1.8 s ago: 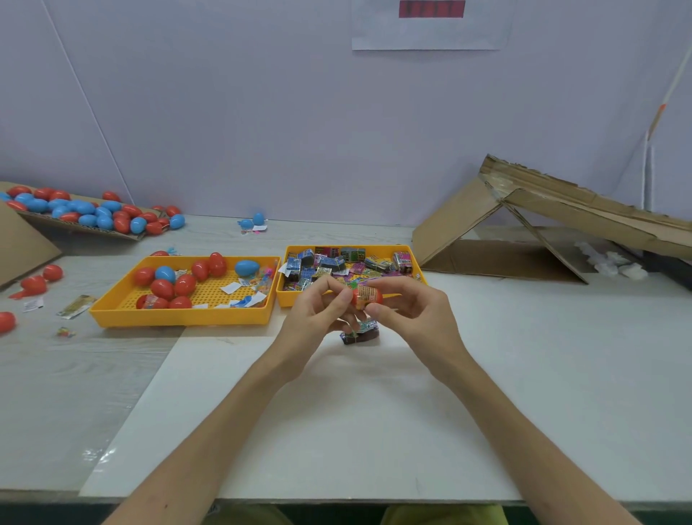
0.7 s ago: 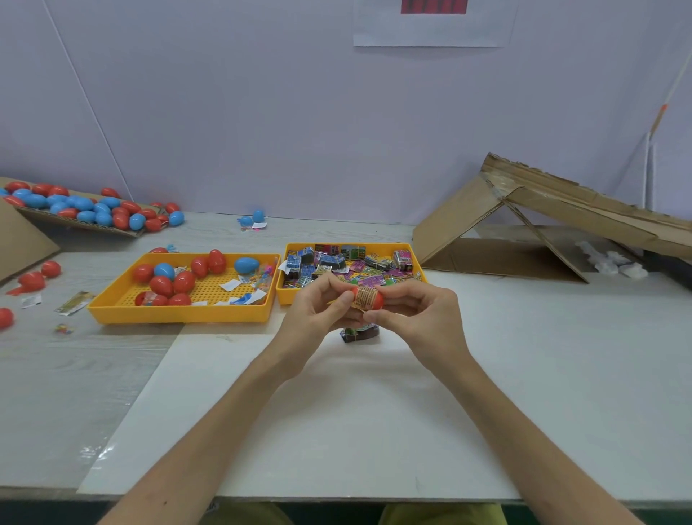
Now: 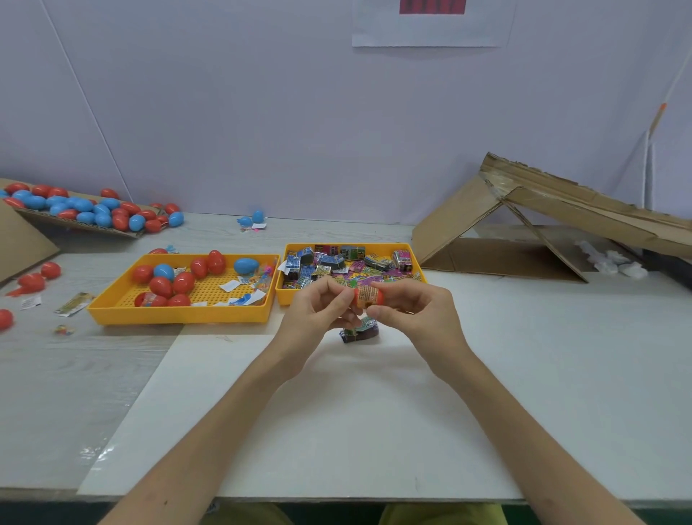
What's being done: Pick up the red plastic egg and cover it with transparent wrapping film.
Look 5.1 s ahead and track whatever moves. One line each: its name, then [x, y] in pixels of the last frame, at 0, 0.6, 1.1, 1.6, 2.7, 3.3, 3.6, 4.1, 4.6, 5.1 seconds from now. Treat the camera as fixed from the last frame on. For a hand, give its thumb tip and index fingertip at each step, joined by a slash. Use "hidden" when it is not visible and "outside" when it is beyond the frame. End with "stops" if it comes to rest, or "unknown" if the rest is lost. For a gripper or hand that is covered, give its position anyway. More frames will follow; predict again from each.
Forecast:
orange printed film sleeve: [368, 296] [366, 302] [365, 294] [367, 296] [371, 302] [374, 306] [372, 303] [361, 294] [367, 294] [380, 288]
left hand: [350, 291]/[351, 302] [352, 298]/[355, 298] [353, 301]/[352, 289] [358, 304]/[358, 288] [362, 317]/[356, 299] [361, 310]/[360, 297] [357, 307]/[356, 295] [347, 297]/[347, 287] [350, 297]/[351, 291] [362, 301]/[354, 289]
right hand: [368, 311]/[372, 287] [363, 323]/[380, 302] [372, 300]/[372, 283] [376, 304]/[373, 282] [375, 308]/[376, 308] [380, 302]/[377, 312] [380, 300]/[378, 310] [393, 284]/[392, 289] [372, 302]/[372, 290] [380, 295]/[380, 276]

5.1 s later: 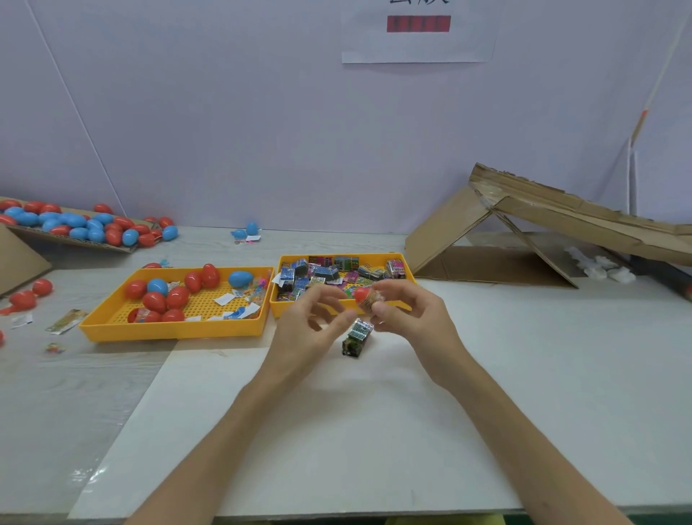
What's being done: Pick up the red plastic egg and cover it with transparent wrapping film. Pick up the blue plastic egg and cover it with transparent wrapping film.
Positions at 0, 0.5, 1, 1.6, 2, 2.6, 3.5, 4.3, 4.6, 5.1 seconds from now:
red plastic egg: [367, 298] [455, 186] [676, 221] hidden hidden hidden hidden hidden hidden hidden
orange printed film sleeve: [372, 300] [458, 182] [676, 221] hidden hidden hidden hidden hidden hidden hidden
blue plastic egg: [240, 279] [240, 279] [240, 279] [240, 279] [240, 279] [236, 279] [231, 279] [345, 311] [340, 309] [330, 305]
green printed film sleeve: hidden hidden hidden hidden [370, 323] [370, 300] [389, 293] [379, 306] [368, 303] [359, 295]
left hand: [356, 313]/[347, 300] [348, 346]/[359, 329] [352, 344]/[354, 310] [349, 344]/[350, 313] [343, 343]/[349, 322] [259, 280]/[269, 270] [240, 283]/[236, 271] [380, 314]/[378, 289] [362, 305]/[371, 296] [347, 301]/[343, 297]
right hand: [373, 306]/[373, 287] [458, 190]/[447, 188] [383, 308]/[375, 303] [367, 338]/[360, 333] [379, 328]/[377, 332] [373, 299]/[380, 299] [386, 305]/[389, 280] [379, 318]/[367, 293] [368, 314]/[364, 290] [372, 298]/[367, 277]

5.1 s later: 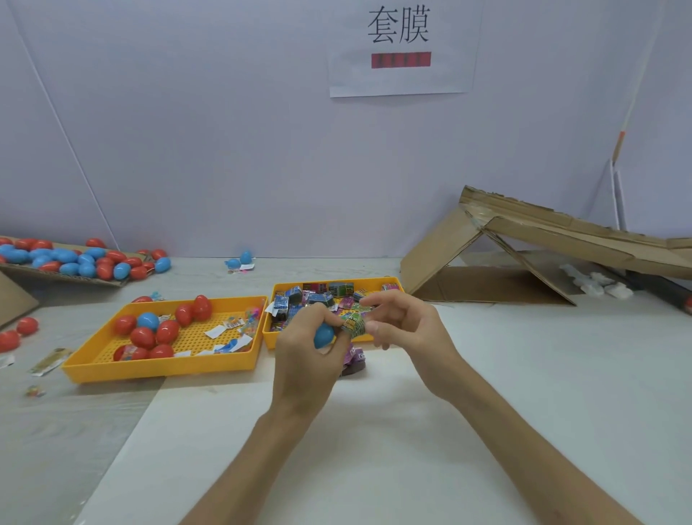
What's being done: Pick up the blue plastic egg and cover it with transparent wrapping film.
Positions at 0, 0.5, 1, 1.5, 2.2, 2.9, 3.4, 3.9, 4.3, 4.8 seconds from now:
blue plastic egg: [323, 334] [321, 328] [316, 324] [328, 323] [336, 313] [353, 318] [353, 321] [349, 325] [348, 328] [346, 330]
green printed film sleeve: [354, 323] [356, 326] [361, 323] [361, 331] [352, 311] [368, 313] [363, 320] [360, 324] stops
left hand: [341, 329]/[337, 326] [344, 329]/[340, 311] [348, 328]/[336, 307] [323, 327]/[346, 299] [344, 310]/[348, 296] [360, 323]/[365, 301] [360, 326]/[365, 304] [356, 333]/[363, 312] [357, 338]/[363, 316] [354, 341]/[359, 319]
right hand: [366, 325]/[361, 304] [362, 339]/[358, 310] [356, 344]/[365, 321] [371, 327]/[364, 328] [376, 324]/[360, 305] [373, 315]/[376, 307] [370, 320]/[366, 312] [366, 327]/[364, 320] [362, 330]/[362, 323] [362, 330]/[360, 325]

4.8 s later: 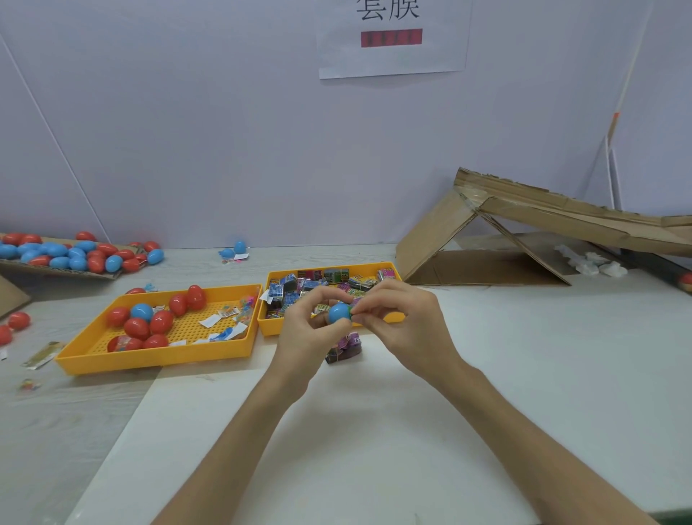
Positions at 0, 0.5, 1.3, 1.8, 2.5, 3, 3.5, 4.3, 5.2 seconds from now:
blue plastic egg: [341, 314] [344, 308] [357, 298] [354, 308] [350, 299] [351, 300] [356, 302] [360, 309] [360, 320]
left hand: [349, 325]/[353, 303] [354, 312]/[353, 295] [339, 300]/[348, 291] [350, 296]/[356, 291] [334, 292]/[354, 283] [351, 303]/[355, 278] [357, 310]/[359, 279] [359, 316]/[363, 287] [361, 325]/[362, 298]
right hand: [357, 313]/[354, 309] [362, 308]/[354, 294] [356, 309]/[356, 287] [349, 321]/[347, 296] [350, 307]/[351, 289] [361, 295]/[348, 279] [365, 303]/[351, 285] [367, 295]/[359, 295] [361, 303]/[363, 309]

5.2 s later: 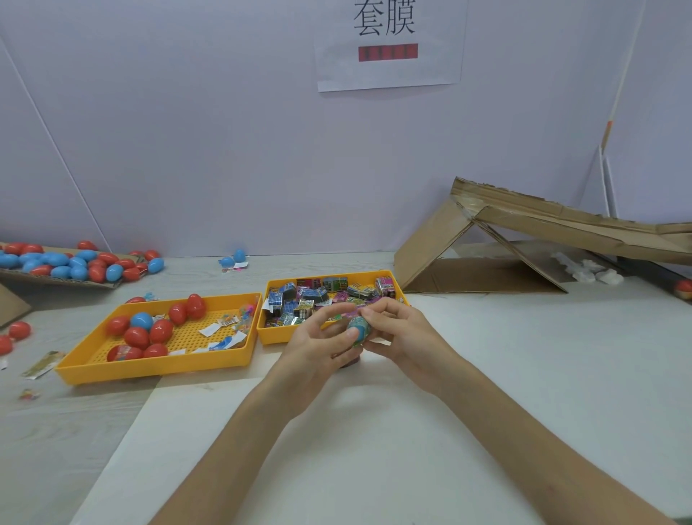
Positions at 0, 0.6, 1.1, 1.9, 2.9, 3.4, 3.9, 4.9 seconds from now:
blue plastic egg: [358, 329] [358, 323] [360, 324] [349, 311] [355, 321] [354, 316] [355, 319] [362, 324]
green printed film sleeve: [358, 329] [358, 323] [360, 324] [347, 314] [355, 321] [353, 315] [354, 318] [362, 325]
left hand: [359, 333]/[360, 307] [362, 330]/[358, 297] [365, 330]/[364, 294] [352, 324]/[356, 293] [357, 327]/[360, 306] [356, 325]/[357, 302] [361, 331]/[360, 303] [379, 338]/[362, 299]
right hand: [359, 312]/[361, 318] [361, 298]/[351, 308] [359, 307]/[354, 309] [358, 316]/[346, 294] [361, 307]/[352, 313] [365, 300]/[350, 306] [364, 304]/[357, 309] [363, 306]/[349, 301]

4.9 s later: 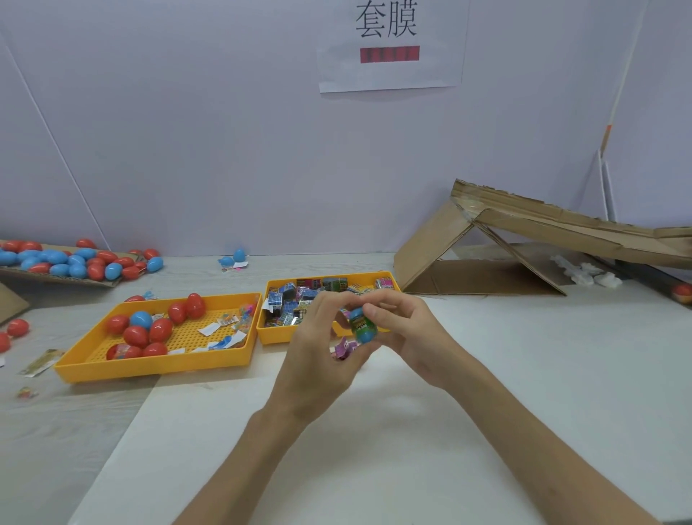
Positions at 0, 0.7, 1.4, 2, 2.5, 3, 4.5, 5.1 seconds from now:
blue plastic egg: [362, 325] [382, 357] [364, 315] [359, 311] [356, 307] [363, 313] [357, 306] [352, 308]
green printed film sleeve: [362, 326] [384, 354] [364, 312] [360, 310] [355, 309] [362, 313] [359, 305] [352, 308]
left hand: [378, 339]/[362, 300] [391, 353]/[378, 323] [368, 326]/[351, 305] [360, 317]/[362, 287] [356, 316]/[358, 287] [365, 319]/[370, 289] [357, 300]/[378, 302] [342, 301]/[373, 309]
right hand: [363, 306]/[349, 302] [375, 326]/[352, 318] [371, 307]/[351, 297] [366, 310]/[357, 297] [368, 300]/[352, 291] [372, 309]/[359, 297] [368, 306]/[367, 306] [360, 308]/[361, 293]

